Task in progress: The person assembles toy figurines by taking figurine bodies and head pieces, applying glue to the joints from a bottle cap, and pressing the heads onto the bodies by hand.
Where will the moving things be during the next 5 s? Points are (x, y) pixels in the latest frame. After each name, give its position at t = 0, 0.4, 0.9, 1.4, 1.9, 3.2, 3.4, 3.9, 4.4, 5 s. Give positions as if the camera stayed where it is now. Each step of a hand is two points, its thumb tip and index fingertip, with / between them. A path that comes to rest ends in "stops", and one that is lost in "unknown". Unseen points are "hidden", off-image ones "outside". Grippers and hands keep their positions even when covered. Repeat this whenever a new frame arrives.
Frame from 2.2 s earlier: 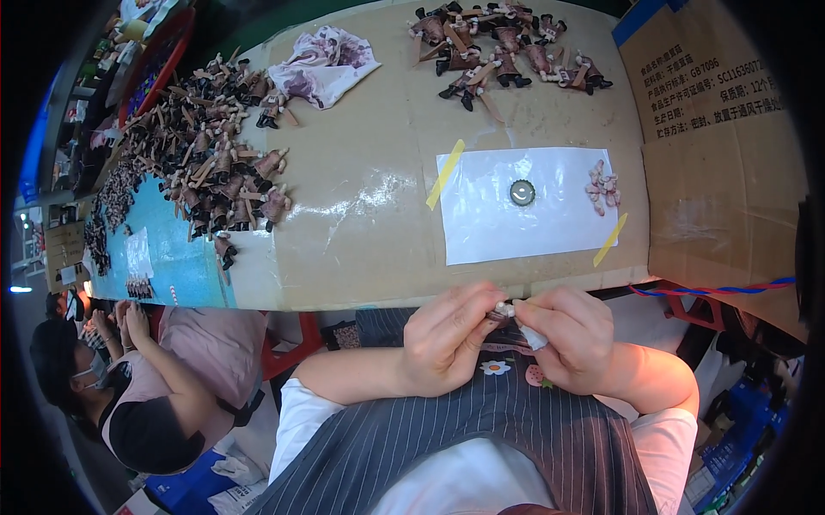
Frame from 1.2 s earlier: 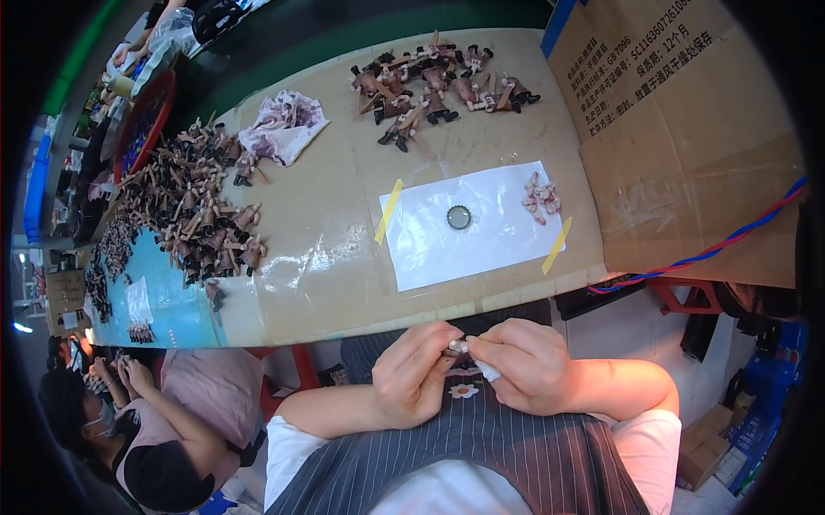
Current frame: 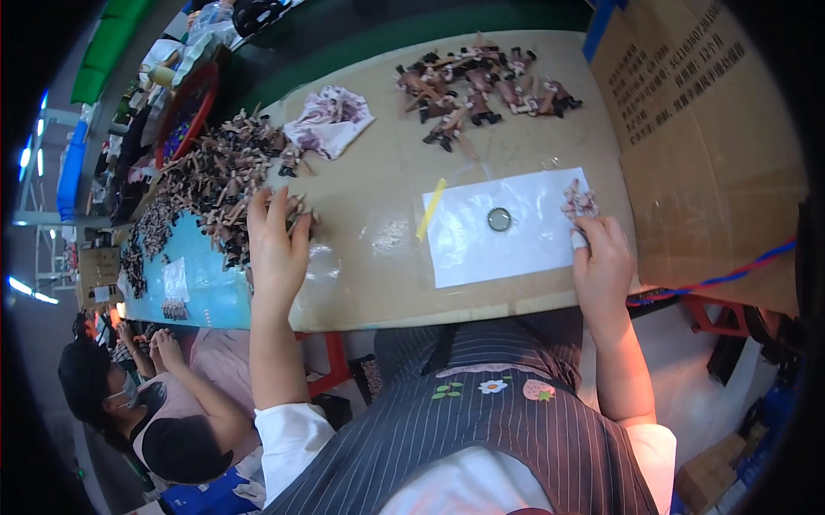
brown figurine body with black boots: (449, 126) (449, 121) (357, 243) (408, 296) (416, 299) (484, 297) (487, 301) (488, 316) (498, 345) (494, 348)
small pale figurine head piece: hidden (583, 215) (571, 244) (518, 226) (511, 225) (495, 291) (500, 298) (501, 313) (509, 343) (504, 346)
left hand: (310, 218)/(301, 195) (458, 141)/(432, 130) (354, 246)/(378, 222) (382, 302)/(422, 278) (404, 307)/(423, 281) (476, 308)/(482, 281) (481, 312)/(487, 284) (481, 321)/(484, 295) (485, 348)/(498, 324) (489, 349)/(495, 326)
right hand: (588, 245)/(581, 223) (588, 244)/(586, 219) (579, 255)/(578, 238) (539, 237)/(526, 223) (536, 247)/(517, 223) (515, 299)/(503, 286) (525, 314)/(505, 289) (518, 333)/(517, 285) (505, 332)/(485, 291) (504, 335)/(487, 290)

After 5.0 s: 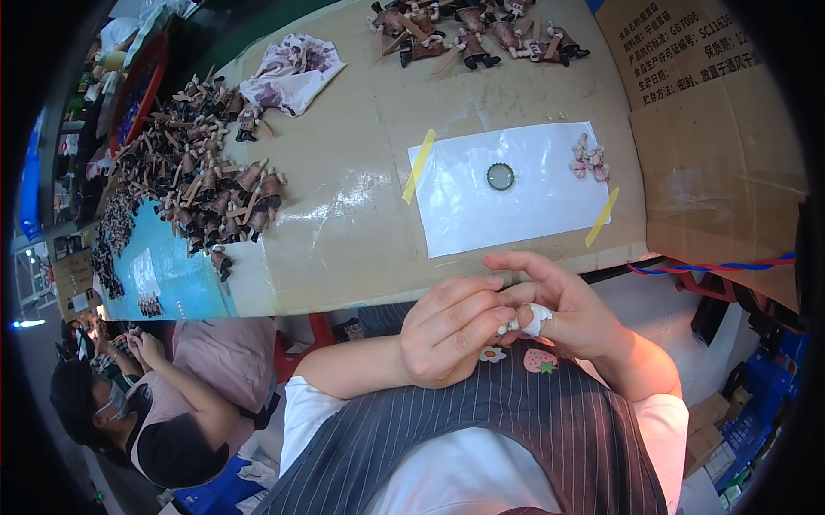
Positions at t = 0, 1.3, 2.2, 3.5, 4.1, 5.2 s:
brown figurine body with black boots: (503, 327) (475, 274) (489, 290) (488, 311) (499, 308) (489, 293)
small pale figurine head piece: (513, 324) (510, 274) (501, 285) (497, 305) (508, 303) (497, 288)
left hand: (494, 326)/(504, 304) (466, 284)/(471, 260) (483, 295)/(486, 273) (481, 309)/(483, 292) (490, 309)/(487, 295) (483, 293)/(478, 279)
right hand: (515, 314)/(489, 258) (540, 291)/(525, 257) (530, 315)/(512, 259) (519, 325)/(509, 280) (527, 317)/(516, 283) (521, 312)/(508, 268)

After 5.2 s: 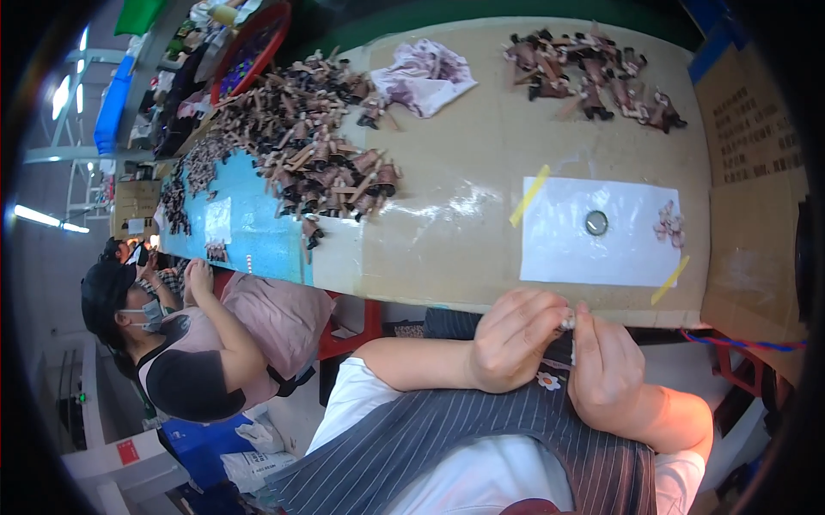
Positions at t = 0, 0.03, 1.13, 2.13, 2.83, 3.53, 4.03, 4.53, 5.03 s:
brown figurine body with black boots: (592, 102) (592, 102) (592, 102) (564, 227) (540, 270) (537, 266) (531, 267) (533, 265) (556, 286)
small pale figurine head piece: hidden hidden (670, 233) (646, 269) (605, 228) (614, 227) (605, 227) (609, 228) (575, 285)
left hand: (557, 321)/(559, 307) (556, 320)/(559, 306) (478, 146)/(487, 112) (559, 236)/(556, 199) (543, 281)/(542, 248) (544, 273)/(530, 235) (537, 276)/(533, 250) (536, 276)/(534, 250) (552, 298)/(557, 272)
right hand: (584, 346)/(586, 303) (585, 346)/(586, 302) (680, 259)/(678, 233) (656, 283)/(654, 267) (628, 258)/(614, 230) (638, 261)/(624, 231) (625, 256)/(615, 230) (631, 258)/(619, 231) (592, 303)/(589, 283)

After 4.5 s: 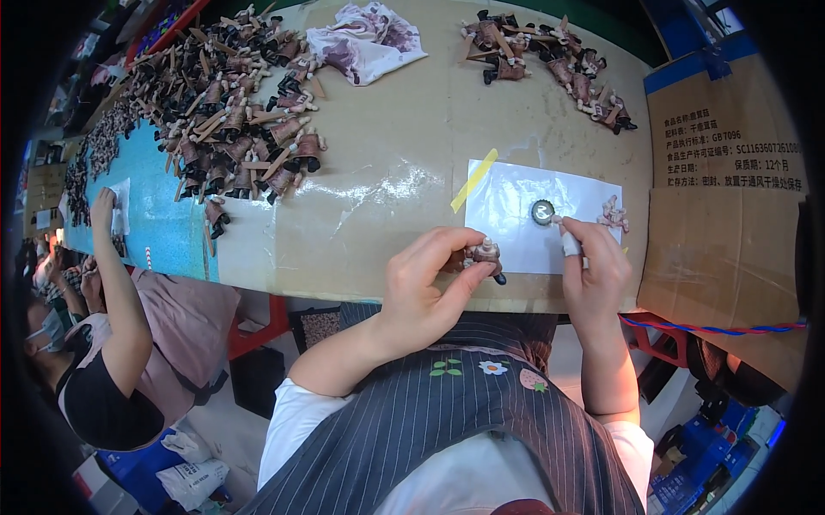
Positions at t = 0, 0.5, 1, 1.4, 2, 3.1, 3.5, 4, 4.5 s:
brown figurine body with black boots: (485, 256) (510, 278) (512, 284) (523, 294) (518, 321) (519, 333) (512, 322) (513, 289) (496, 267)
small pale figurine head piece: (556, 219) (528, 277) (527, 282) (535, 291) (526, 317) (528, 331) (522, 321) (528, 293) (497, 283)
left hand: (483, 266)/(482, 240) (502, 290)/(507, 263) (503, 295)/(512, 270) (513, 302)/(525, 278) (506, 313)/(519, 298) (510, 329)/(523, 313) (508, 315)/(514, 301) (505, 300)/(517, 275) (475, 274)/(483, 280)
right hand: (576, 249)/(567, 222) (545, 294)/(546, 276) (542, 298)/(539, 281) (556, 316)/(551, 286) (539, 339)/(538, 310) (538, 352)/(544, 327) (533, 350)/(539, 315) (538, 325)/(547, 290) (619, 251)/(621, 225)

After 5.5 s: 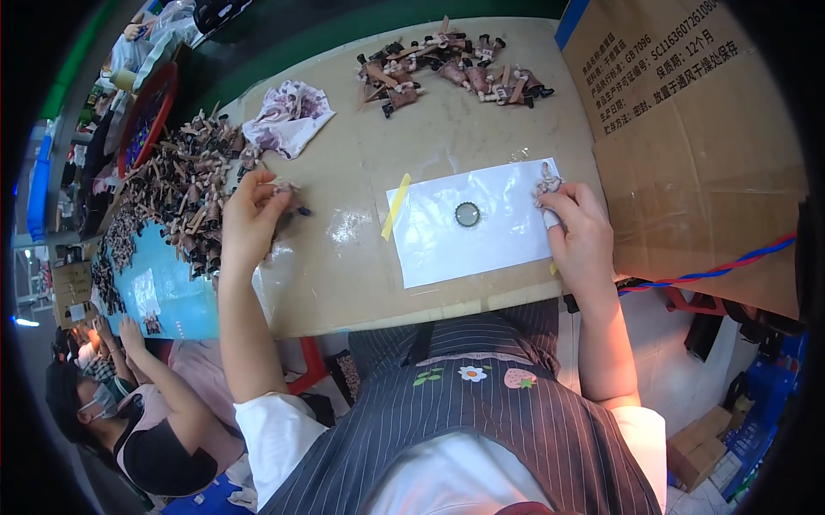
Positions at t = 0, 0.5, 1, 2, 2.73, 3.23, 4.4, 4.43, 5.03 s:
brown figurine body with black boots: (402, 98) (412, 93) (387, 122) (408, 273) (403, 262) (406, 276) (446, 290) (446, 289) (458, 312)
small pale figurine head piece: hidden (556, 209) (550, 218) (498, 226) (493, 221) (489, 218) (463, 281) (463, 281) (475, 310)
left hand: (285, 196)/(275, 177) (415, 111)/(415, 90) (390, 133)/(384, 110) (421, 279)/(396, 254) (421, 275)/(403, 245) (416, 283)/(408, 259) (445, 298)/(442, 275) (445, 298)/(443, 275) (463, 317)/(459, 296)
right hand: (563, 224)/(547, 200) (571, 230)/(558, 209) (562, 236)/(556, 219) (522, 240)/(508, 226) (522, 239)/(503, 222) (516, 238)/(497, 218) (480, 291)/(471, 278) (481, 293)/(472, 278) (503, 333)/(480, 302)

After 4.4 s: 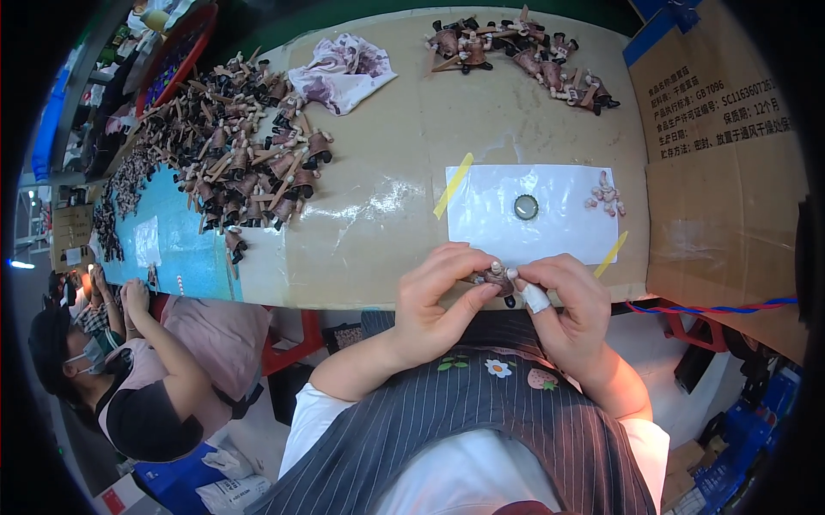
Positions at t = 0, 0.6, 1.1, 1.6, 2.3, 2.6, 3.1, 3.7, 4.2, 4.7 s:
brown figurine body with black boots: (498, 279) (508, 306) (481, 294) (489, 289) (501, 341) (495, 331) (509, 297) (468, 285) (473, 279) (457, 266)
small pale figurine head piece: (512, 273) (518, 305) (497, 299) (498, 287) (509, 336) (505, 332) (525, 293) (458, 267) (488, 277) (466, 258)
left hand: (487, 288)/(491, 263) (504, 310)/(507, 288) (480, 300)/(488, 287) (491, 298)/(497, 285) (497, 334)/(499, 325) (491, 329)/(489, 318) (507, 308)/(507, 264) (451, 290)/(459, 256) (462, 288)/(469, 265) (444, 266)/(452, 245)
right hand: (527, 288)/(523, 272) (540, 332)/(528, 297) (516, 327)/(509, 298) (513, 311)/(506, 287) (527, 353)/(518, 331) (523, 341)/(515, 324) (528, 303)/(519, 283) (527, 305)/(519, 288) (506, 302)/(503, 269) (547, 286)/(552, 255)

